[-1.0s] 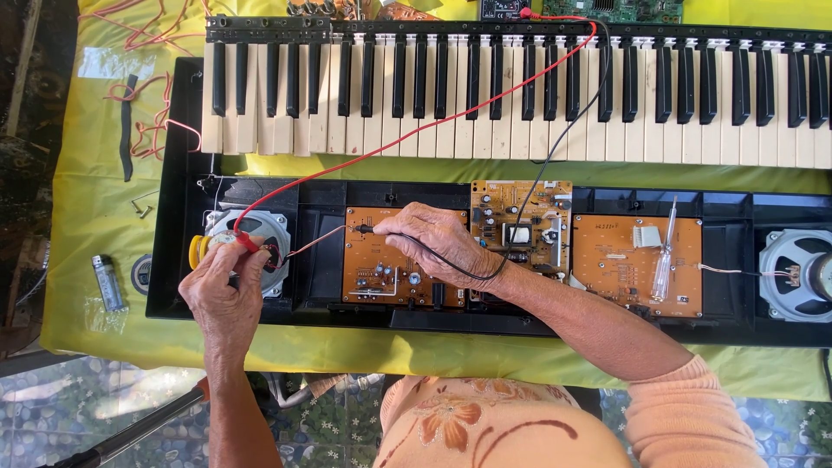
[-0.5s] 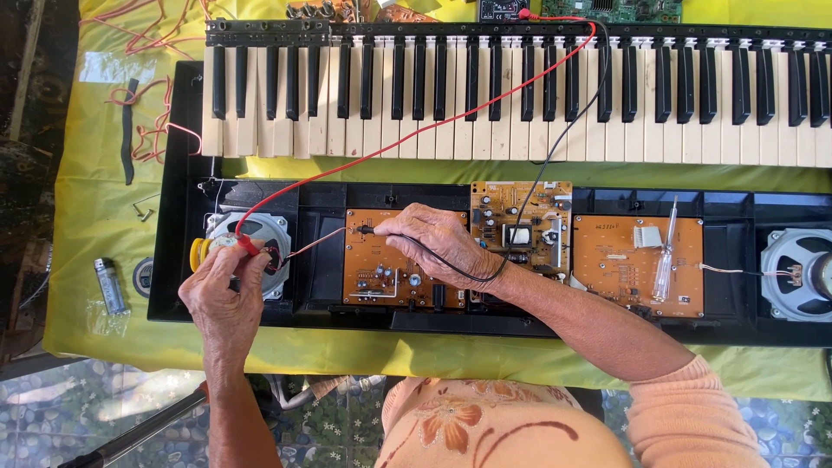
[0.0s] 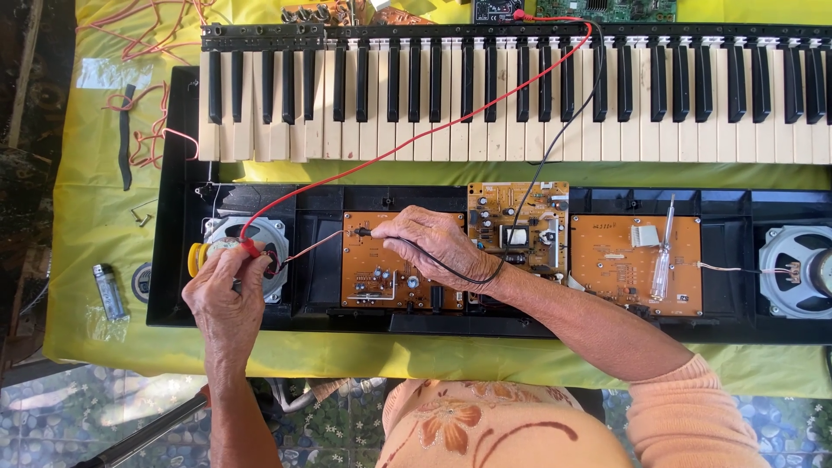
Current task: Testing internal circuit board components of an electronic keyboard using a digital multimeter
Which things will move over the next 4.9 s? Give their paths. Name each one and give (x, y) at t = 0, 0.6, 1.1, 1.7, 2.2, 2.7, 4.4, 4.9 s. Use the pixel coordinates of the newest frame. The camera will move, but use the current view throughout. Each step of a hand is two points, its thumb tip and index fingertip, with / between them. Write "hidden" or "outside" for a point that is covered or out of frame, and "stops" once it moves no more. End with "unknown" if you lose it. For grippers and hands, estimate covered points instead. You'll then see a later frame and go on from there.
left hand: (265, 251)/(262, 242) (263, 238)/(259, 231) (268, 242)/(265, 236) (270, 259)/(270, 251) (268, 258)/(264, 255) (272, 244)/(272, 247) (399, 255)/(398, 242) (404, 256)/(403, 243)

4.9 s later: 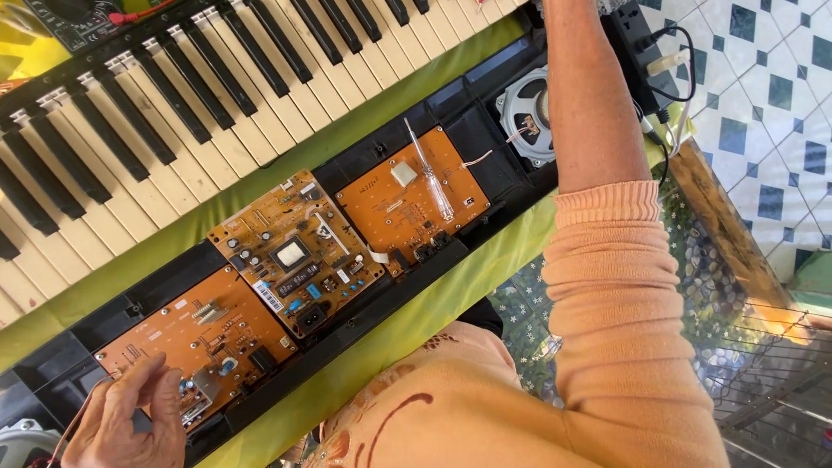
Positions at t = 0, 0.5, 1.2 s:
left hand: (172, 364)/(160, 355) (175, 377)/(162, 360) (216, 375)/(199, 373)

